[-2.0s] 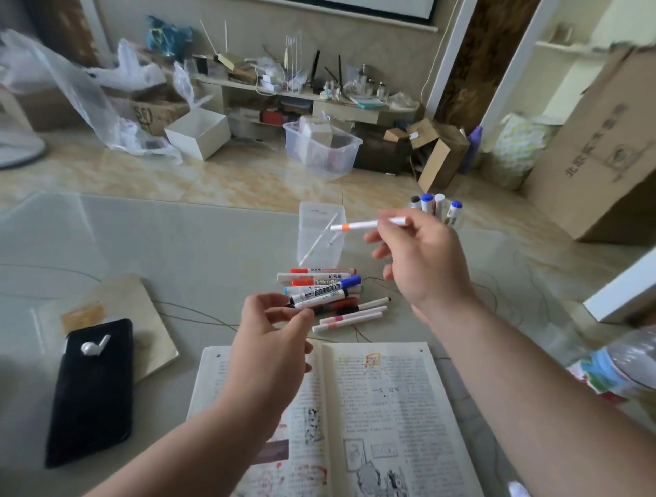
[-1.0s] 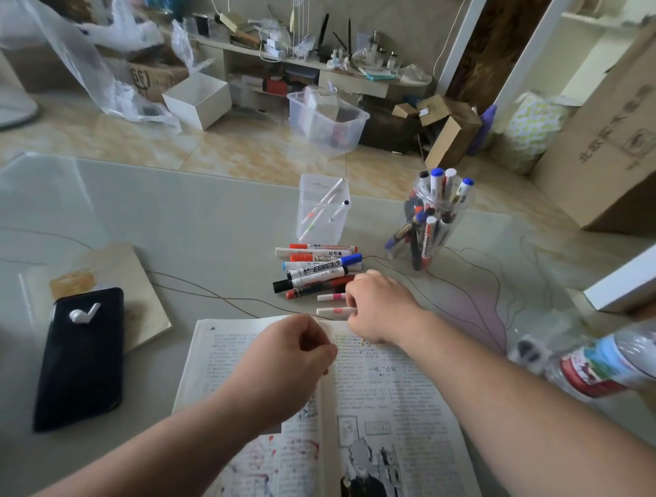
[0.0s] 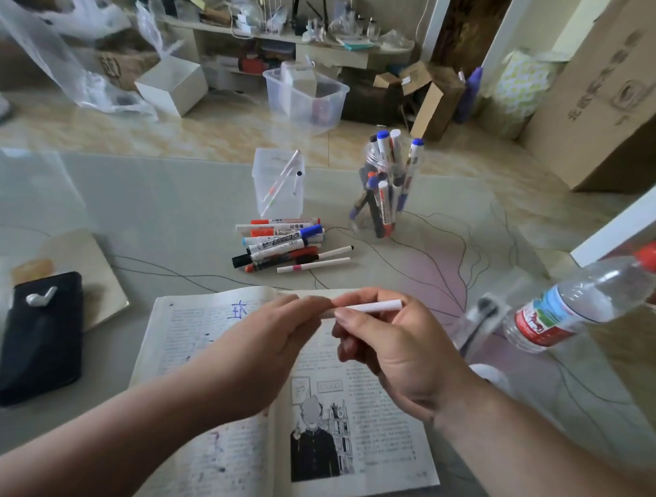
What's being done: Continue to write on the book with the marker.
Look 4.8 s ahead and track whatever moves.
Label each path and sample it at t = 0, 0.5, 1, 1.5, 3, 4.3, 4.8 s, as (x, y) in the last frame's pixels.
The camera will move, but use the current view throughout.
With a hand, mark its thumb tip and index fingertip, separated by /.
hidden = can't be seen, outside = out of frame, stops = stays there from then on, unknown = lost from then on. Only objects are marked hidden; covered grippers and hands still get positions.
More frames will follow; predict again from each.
thin white marker with salmon band: (359, 308) (308, 272) (371, 281) (370, 276) (346, 302) (360, 296) (366, 293)
left hand: (321, 315)/(339, 309) (319, 327)/(324, 325) (309, 418)/(314, 327) (305, 424)/(311, 323) (306, 438)/(315, 330) stops
right hand: (337, 314)/(332, 311) (324, 311)/(324, 321) (380, 284)/(376, 295) (370, 286)/(368, 289) (340, 319)/(356, 323) (350, 310)/(364, 315) (362, 309)/(374, 313)

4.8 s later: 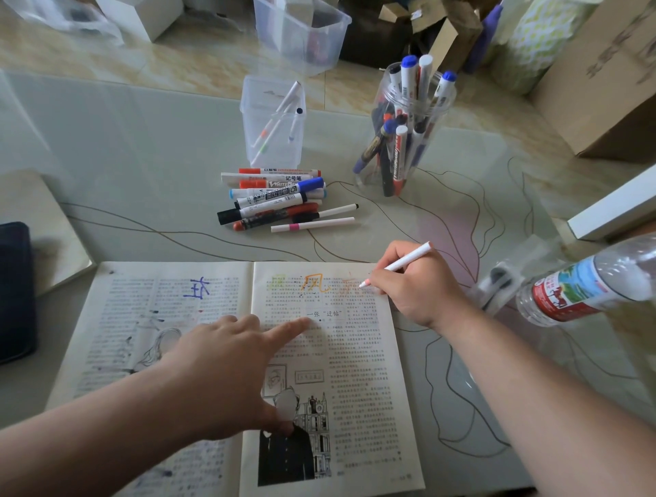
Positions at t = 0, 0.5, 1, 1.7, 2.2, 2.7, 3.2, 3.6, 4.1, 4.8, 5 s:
thin white marker with salmon band: (396, 265) (384, 274) (366, 257) (335, 269) (321, 238) (285, 237) (283, 99) (277, 112) (266, 125) stops
thin white marker with magenta band: (313, 224) (313, 224) (313, 224) (313, 224) (313, 224) (313, 224) (313, 224) (313, 224) (313, 224) (312, 239) (318, 232)
left hand: (309, 420)/(320, 300) (309, 421)/(320, 299) (270, 336)/(285, 197) (272, 312)/(282, 265) (230, 259)/(248, 283) (207, 263)/(207, 276) (156, 213)/(166, 245) (198, 247)/(173, 281) (222, 315)/(196, 327) (214, 417)/(256, 323) (233, 415)/(262, 316)
right hand: (369, 277)/(383, 282) (354, 284)/(370, 289) (341, 265)/(334, 267) (298, 289)/(298, 280) (300, 237)/(279, 242) (256, 240)/(254, 226) (302, 79)/(292, 80) (293, 90)/(303, 68) (283, 200)/(278, 200) (310, 237)/(306, 238) (308, 245)/(308, 250)

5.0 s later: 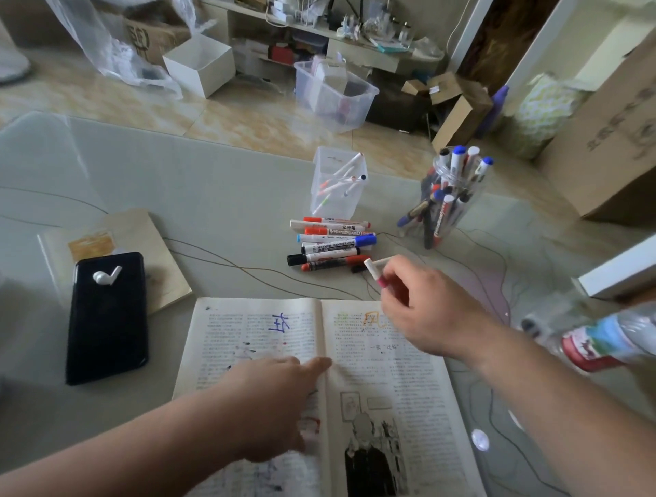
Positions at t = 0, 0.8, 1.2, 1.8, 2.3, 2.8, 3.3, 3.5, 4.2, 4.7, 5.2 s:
thin white marker with magenta band: (381, 278) (404, 335) (503, 254) (378, 323) (377, 326) (382, 319) (378, 320) (379, 323) (386, 321) stops
left hand: (317, 433)/(337, 347) (378, 367)/(372, 375) (367, 401)/(329, 416) (356, 414)/(339, 414) stops
right hand: (385, 289)/(386, 293) (400, 329)/(395, 333) (478, 241)/(475, 263) (356, 329)/(362, 332) (352, 330)/(359, 336) (360, 324)/(368, 331) (355, 323)/(362, 331) (357, 328)/(363, 335) (361, 327)/(371, 333) (365, 328)/(373, 336) (367, 332)/(375, 338)

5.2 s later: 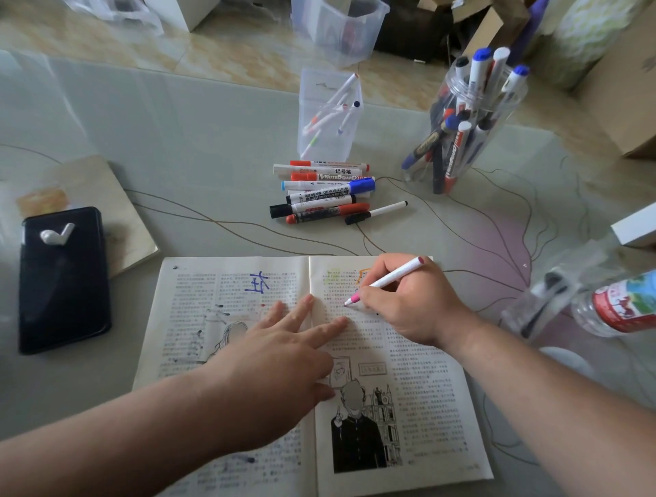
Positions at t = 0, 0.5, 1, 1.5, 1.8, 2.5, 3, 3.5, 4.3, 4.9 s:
thin white marker with magenta band: (384, 281) (388, 278) (405, 256) (414, 261) (398, 277) (359, 274) (398, 158) (332, 107) stops
thin white marker with black cap: (376, 212) (376, 212) (376, 212) (376, 212) (376, 212) (376, 212) (376, 212) (376, 212) (385, 223) (407, 361)
left hand: (340, 384)/(325, 381) (340, 392)/(326, 388) (353, 364)/(319, 375) (347, 321)/(326, 343) (357, 324)/(330, 356) (334, 313)/(296, 338) (320, 255)/(311, 242) (298, 269)/(285, 285) (317, 315)/(299, 323) (399, 394)/(380, 397)
right hand: (358, 292)/(367, 298) (361, 289)/(370, 295) (376, 267)/(380, 275) (381, 279)/(383, 285) (364, 295)/(368, 300) (350, 280)/(356, 276) (406, 142)/(405, 141) (369, 144)/(373, 123) (388, 225)/(389, 227) (401, 371)/(391, 369)

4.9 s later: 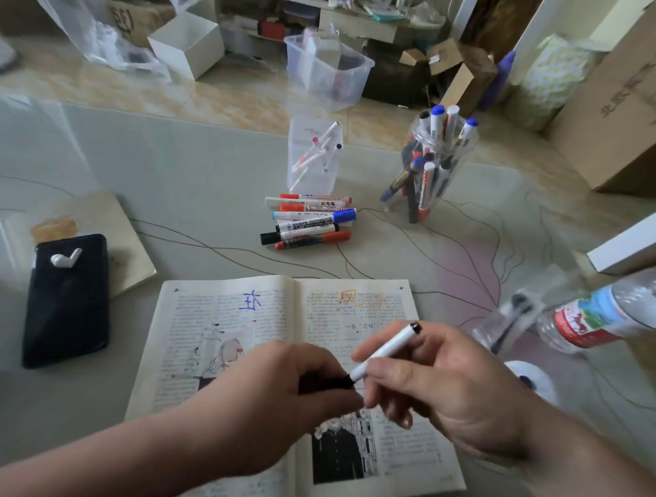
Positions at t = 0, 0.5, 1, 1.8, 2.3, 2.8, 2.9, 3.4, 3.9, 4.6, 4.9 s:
thin white marker with black cap: (371, 363) (372, 317) (394, 295) (371, 308) (364, 310) (366, 308) (365, 309) (363, 312) (363, 316) stops
left hand: (366, 394)/(350, 397) (358, 342)/(349, 358) (348, 402)/(338, 394) (321, 413)/(304, 412) (325, 404)/(313, 406) (325, 409)/(316, 407) stops
right hand: (364, 369)/(357, 369) (362, 314)/(353, 337) (377, 297)/(376, 305) (359, 313)/(360, 310) (350, 314)/(354, 318) (354, 312)/(357, 317) (350, 314)/(354, 318) (347, 316)/(352, 318) (350, 321)/(355, 324) (348, 327)/(355, 328) (352, 326)/(359, 327)

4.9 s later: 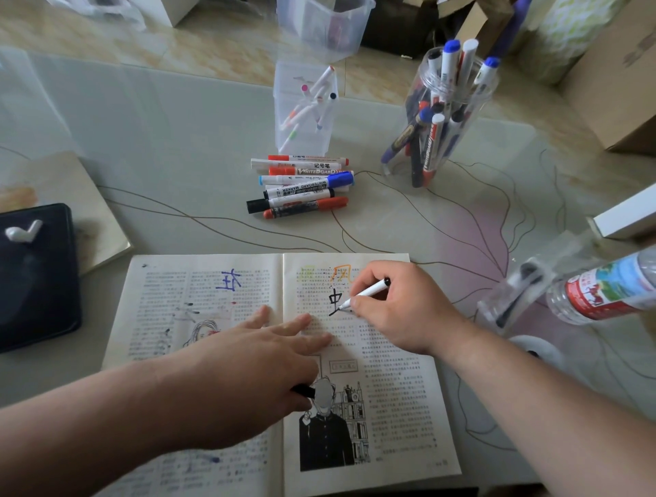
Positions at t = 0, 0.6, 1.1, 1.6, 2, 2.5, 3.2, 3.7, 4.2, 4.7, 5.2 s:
thin white marker with black cap: (364, 294) (375, 286) (379, 288) (377, 295) (381, 290) (384, 285) (366, 314) (355, 333) (331, 307) (338, 160) (299, 83)
left hand: (318, 396)/(306, 390) (321, 396)/(304, 392) (321, 398)/(306, 393) (323, 395)/(310, 391) (322, 396)/(311, 390) (332, 359)/(312, 361) (346, 353)/(326, 345) (342, 356)/(308, 369) (321, 322)/(299, 327) (285, 257)/(244, 293) (303, 287)/(241, 313)
right hand: (348, 301)/(356, 303) (360, 288)/(367, 293) (368, 293)/(372, 297) (360, 300)/(369, 303) (365, 296)/(373, 301) (373, 292)/(374, 297) (367, 312)/(366, 316) (350, 332)/(354, 336) (331, 302)/(337, 306) (367, 165)/(360, 158) (330, 113)/(330, 100)

